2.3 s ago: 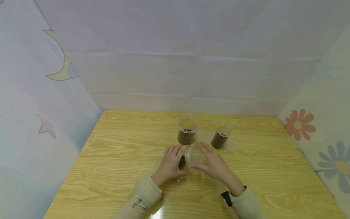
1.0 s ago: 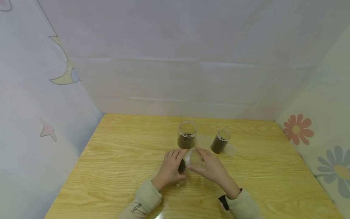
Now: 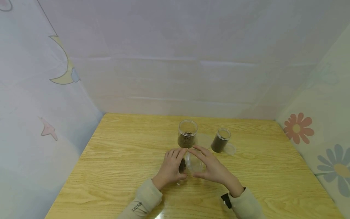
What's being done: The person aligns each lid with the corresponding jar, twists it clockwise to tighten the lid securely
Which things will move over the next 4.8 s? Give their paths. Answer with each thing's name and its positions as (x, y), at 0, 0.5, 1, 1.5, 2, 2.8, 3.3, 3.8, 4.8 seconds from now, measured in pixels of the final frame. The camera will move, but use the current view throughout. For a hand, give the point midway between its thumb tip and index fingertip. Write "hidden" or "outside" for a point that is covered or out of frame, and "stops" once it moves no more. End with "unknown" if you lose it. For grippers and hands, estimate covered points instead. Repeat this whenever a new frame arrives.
wide clear jar with dark contents: (184, 163) (184, 163) (184, 163) (184, 163) (183, 162) (184, 163) (182, 159) (177, 155) (162, 142)
round clear plastic lid: (196, 161) (196, 160) (195, 160) (195, 160) (194, 160) (195, 160) (186, 155) (180, 151) (163, 136)
right hand: (195, 163) (195, 161) (194, 163) (193, 163) (192, 162) (193, 163) (197, 159) (202, 159) (204, 160)

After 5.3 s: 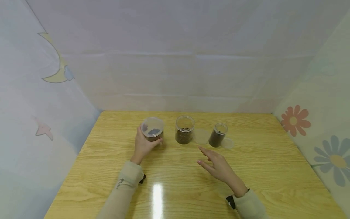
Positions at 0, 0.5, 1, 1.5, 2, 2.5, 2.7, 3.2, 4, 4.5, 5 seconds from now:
left hand: (156, 131) (153, 127) (153, 128) (152, 128) (152, 128) (149, 131) (148, 133) (148, 140) (158, 146) (166, 145) (173, 138)

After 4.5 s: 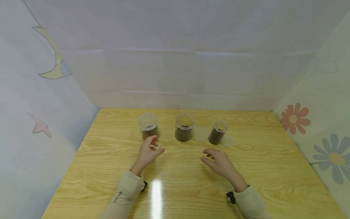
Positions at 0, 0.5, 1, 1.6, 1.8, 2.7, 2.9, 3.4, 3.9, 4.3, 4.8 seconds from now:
left hand: (165, 143) (173, 136) (179, 129) (184, 126) stops
right hand: (205, 157) (205, 157) (205, 157) (205, 157) (205, 157) (202, 148) (200, 143) (197, 137) (198, 135) (197, 136) (195, 137)

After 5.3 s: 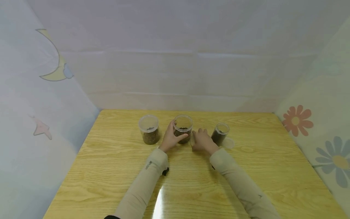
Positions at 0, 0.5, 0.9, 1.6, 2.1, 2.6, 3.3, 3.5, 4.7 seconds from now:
wide clear jar with dark contents: (183, 130) (182, 131) (182, 131) (181, 134) (182, 137) (182, 139) (182, 141) (183, 142) (184, 146)
round clear plastic lid: (196, 139) (196, 141) (197, 142) (199, 145) (201, 147) (202, 148) (204, 150) (204, 151) (206, 153)
left hand: (185, 126) (185, 127) (185, 129) (184, 132) (184, 134) (184, 136) (185, 139) (185, 140) (187, 145)
right hand: (196, 140) (197, 141) (198, 141) (201, 143) (202, 145) (203, 145) (204, 148) (204, 149) (206, 151)

